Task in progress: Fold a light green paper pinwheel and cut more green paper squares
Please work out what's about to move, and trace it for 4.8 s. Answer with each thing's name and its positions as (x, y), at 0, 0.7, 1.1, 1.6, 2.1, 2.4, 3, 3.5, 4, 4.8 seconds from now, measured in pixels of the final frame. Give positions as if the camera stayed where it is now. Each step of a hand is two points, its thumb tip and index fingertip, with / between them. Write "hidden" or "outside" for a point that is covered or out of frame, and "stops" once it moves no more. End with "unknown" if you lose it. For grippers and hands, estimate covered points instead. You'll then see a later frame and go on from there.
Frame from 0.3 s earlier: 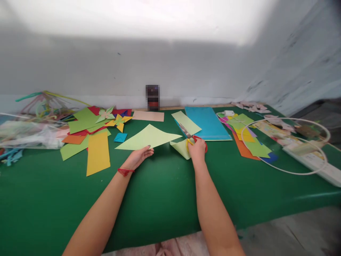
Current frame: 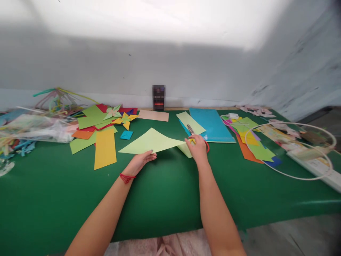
large light green paper sheet: (152, 142) (153, 135) (150, 135) (150, 134) (152, 135) (156, 137) (153, 136) (169, 136) (170, 136) (162, 142)
light green paper offcut strip: (185, 149) (185, 149) (190, 142) (194, 145) (224, 128) (215, 129) (213, 127) stops
left hand: (152, 151)/(154, 152) (155, 144)/(156, 147) (153, 144)/(155, 148) (153, 143)/(155, 148) (154, 144)/(156, 148) (156, 145)/(156, 153) (156, 144)/(158, 151) (157, 144)/(160, 152) (148, 142)/(149, 141) (168, 160)/(168, 148)
right hand: (187, 140)/(189, 138) (169, 146)/(166, 145) (187, 144)/(191, 134) (200, 140)/(201, 141) (221, 136)/(220, 138) (223, 135)/(216, 135) (172, 145)/(171, 146) (178, 140)/(179, 156) (179, 139)/(178, 153) (187, 136)/(182, 137)

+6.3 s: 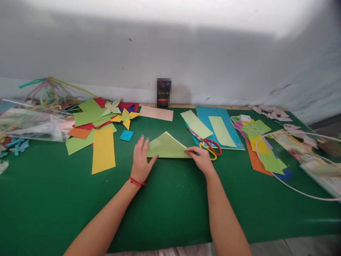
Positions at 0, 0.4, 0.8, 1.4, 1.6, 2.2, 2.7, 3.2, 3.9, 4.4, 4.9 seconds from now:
large light green paper sheet: (166, 147) (163, 147) (162, 150) (163, 151) (163, 147) (166, 151) (167, 155) (166, 156) (164, 154) (172, 150) (170, 157)
left hand: (156, 156)/(150, 140) (148, 156)/(153, 153) (143, 152)/(148, 148) (144, 158)/(149, 156) (145, 158)/(147, 157) (146, 157)/(147, 159) (147, 160)/(141, 166) (145, 162)/(149, 152) (155, 167)/(164, 159) (170, 171)/(171, 158) (166, 154)/(166, 155)
right hand: (187, 152)/(185, 151) (185, 155)/(183, 152) (189, 152)/(186, 153) (190, 157)/(185, 158) (190, 159)/(185, 155) (189, 153)/(191, 154) (186, 151)/(189, 153) (185, 153)/(188, 155) (196, 144)/(195, 149) (181, 149)/(185, 142) (175, 144)/(174, 140)

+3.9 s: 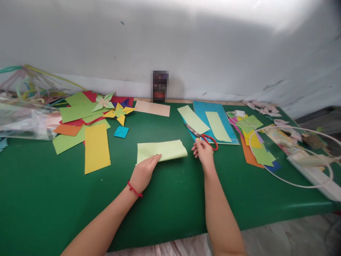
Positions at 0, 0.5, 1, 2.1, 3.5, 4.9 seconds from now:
large light green paper sheet: (161, 151) (169, 146) (167, 154) (165, 158) (160, 158) (160, 159)
left hand: (152, 164)/(162, 156) (168, 168)/(169, 155) (163, 150)/(164, 151) (159, 153)/(159, 155) (152, 149)/(157, 147) (152, 152)/(154, 156)
right hand: (194, 140)/(192, 145) (179, 145)/(183, 137) (173, 140)/(171, 136) (171, 151)/(169, 143) (178, 142)/(165, 138) unknown

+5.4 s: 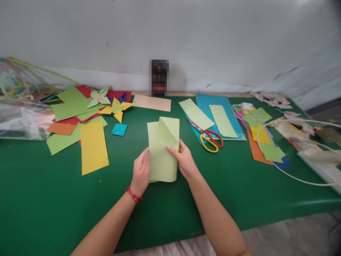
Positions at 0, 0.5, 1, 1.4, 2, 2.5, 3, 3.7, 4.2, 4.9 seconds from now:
large light green paper sheet: (163, 151) (163, 150) (157, 159) (158, 158) (159, 158) (158, 158) (161, 161) (162, 171) (161, 174) (160, 176)
left hand: (151, 152)/(158, 149) (152, 149)/(155, 145) (155, 153)/(153, 145) (157, 155)/(154, 145) (160, 158)/(159, 146) (153, 150)/(156, 144) (154, 149)/(159, 145) (157, 150)/(157, 149) stops
right hand: (168, 148)/(169, 136) (175, 141)/(168, 137) (167, 147)/(164, 136) (170, 145)/(165, 137) (173, 143)/(167, 136) (165, 148)/(164, 139) (174, 142)/(171, 135) (167, 150)/(168, 141) (170, 148)/(169, 147) (171, 150)/(169, 149)

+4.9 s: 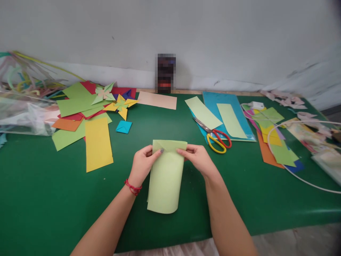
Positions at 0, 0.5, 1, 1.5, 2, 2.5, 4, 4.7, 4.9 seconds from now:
large light green paper sheet: (166, 176) (169, 176) (168, 177) (172, 178) (172, 177) (171, 181) (172, 184) (173, 190) (171, 191)
left hand: (163, 150)/(162, 151) (163, 152)/(162, 156) (163, 152)/(161, 159) (164, 151)/(161, 158) (163, 152)/(161, 159) (163, 151)/(162, 154) (159, 149)/(158, 153) (161, 149)/(159, 156) (162, 150)/(159, 156)
right hand: (178, 150)/(175, 148) (179, 150)/(177, 149) (177, 151)/(175, 147) (180, 143)/(176, 143) (177, 147)/(175, 146) (177, 149)/(176, 148) (175, 152)/(174, 151) (178, 148)/(181, 151) (177, 149)/(181, 153)

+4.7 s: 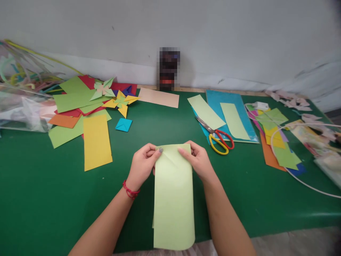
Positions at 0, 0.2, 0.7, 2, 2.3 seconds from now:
left hand: (163, 150)/(159, 156) (163, 151)/(160, 156) (161, 151)/(158, 156) (162, 152)/(161, 145) (160, 151)/(159, 155)
right hand: (180, 150)/(183, 152) (179, 150)/(182, 154) (185, 148)/(183, 154) (182, 153)/(186, 163) (181, 153)/(186, 163)

